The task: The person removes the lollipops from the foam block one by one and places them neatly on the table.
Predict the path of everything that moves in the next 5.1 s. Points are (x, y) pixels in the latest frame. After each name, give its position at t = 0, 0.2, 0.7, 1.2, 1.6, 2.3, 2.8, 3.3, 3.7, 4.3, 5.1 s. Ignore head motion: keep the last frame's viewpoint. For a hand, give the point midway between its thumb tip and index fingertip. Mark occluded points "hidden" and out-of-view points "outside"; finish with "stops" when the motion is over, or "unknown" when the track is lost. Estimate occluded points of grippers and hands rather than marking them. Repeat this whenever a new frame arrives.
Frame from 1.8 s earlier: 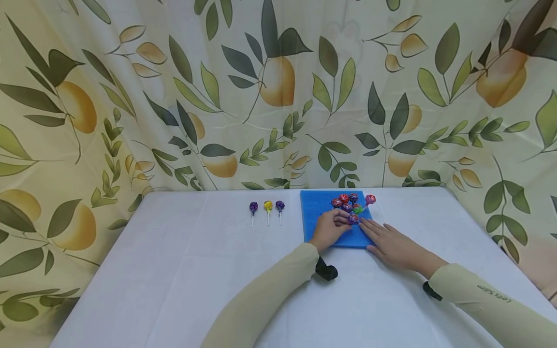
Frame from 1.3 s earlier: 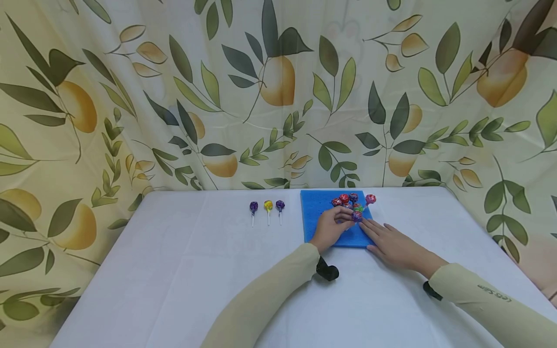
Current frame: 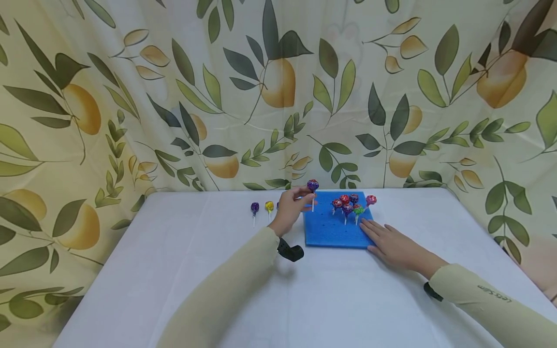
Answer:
purple lollipop: (312, 188) (303, 183) (277, 182) (251, 190) (239, 196) (243, 205) stops
left hand: (323, 192) (313, 189) (288, 188) (262, 195) (251, 201) (253, 211) (252, 213) stops

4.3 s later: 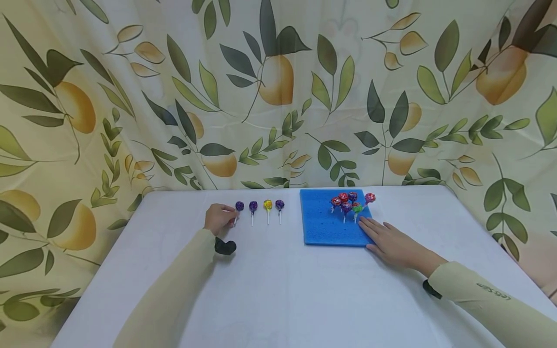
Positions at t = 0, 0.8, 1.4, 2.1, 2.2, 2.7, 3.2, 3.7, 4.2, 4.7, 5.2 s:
left hand: (247, 213) (246, 212) (247, 214) (240, 202) (241, 199) (272, 196) (323, 206) (349, 212) (354, 212) stops

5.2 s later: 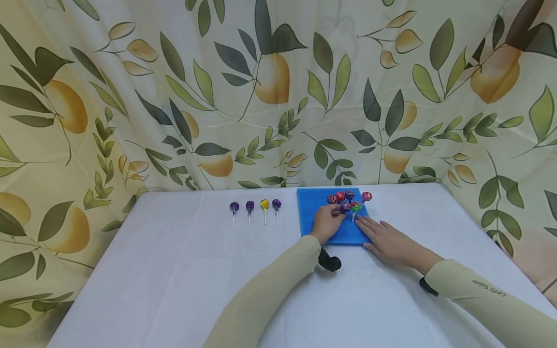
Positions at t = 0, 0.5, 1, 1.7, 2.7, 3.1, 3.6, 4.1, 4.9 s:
purple lollipop: (345, 207) (347, 209) (349, 204) (336, 208) (291, 217) (279, 225) (276, 231) stops
left hand: (354, 211) (356, 211) (358, 206) (348, 211) (302, 226) (290, 235) (284, 241) (286, 242) (288, 246)

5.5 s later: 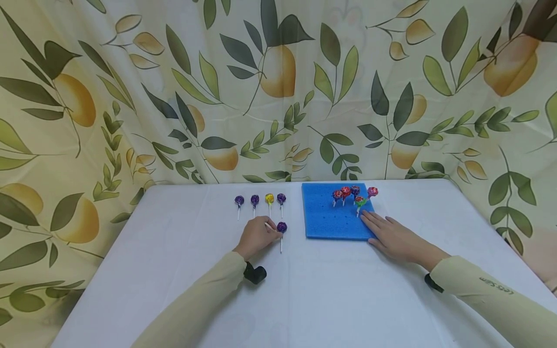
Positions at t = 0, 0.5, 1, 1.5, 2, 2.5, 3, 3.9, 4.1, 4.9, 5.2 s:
purple lollipop with red top: (337, 196) (337, 196) (337, 196) (337, 196) (338, 196) (338, 196) (337, 189) (313, 194) (305, 196) (273, 208) (270, 214)
left hand: (290, 234) (291, 224) (316, 207) (340, 198) (347, 194) (349, 194) (348, 188) (324, 192) (316, 196) (284, 205) (280, 212)

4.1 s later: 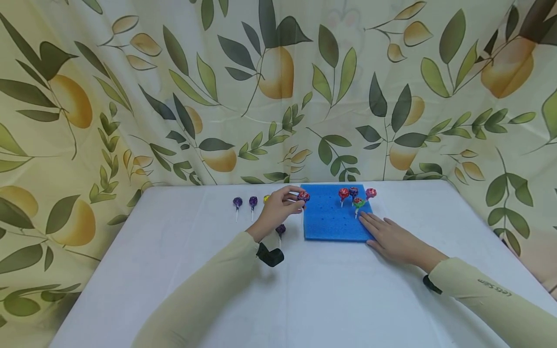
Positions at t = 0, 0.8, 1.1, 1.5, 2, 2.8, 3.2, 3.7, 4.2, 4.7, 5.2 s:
purple lollipop with red top: (304, 197) (272, 210) (268, 216) (267, 224) (267, 226) (268, 227) stops
left hand: (314, 197) (283, 207) (278, 214) (277, 221) (278, 223) (278, 224) (279, 224) (278, 225) (279, 226) (284, 226) (279, 226)

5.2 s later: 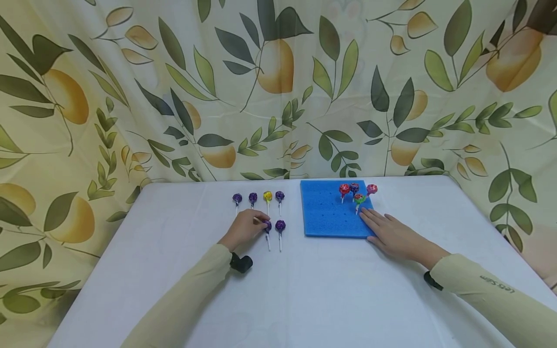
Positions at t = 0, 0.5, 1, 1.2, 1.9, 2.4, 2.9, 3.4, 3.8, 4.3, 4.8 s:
left hand: (279, 223) (278, 223) (280, 224) (280, 224) (280, 223) (280, 222) (277, 215) (300, 198) (338, 196) (356, 200) (365, 200)

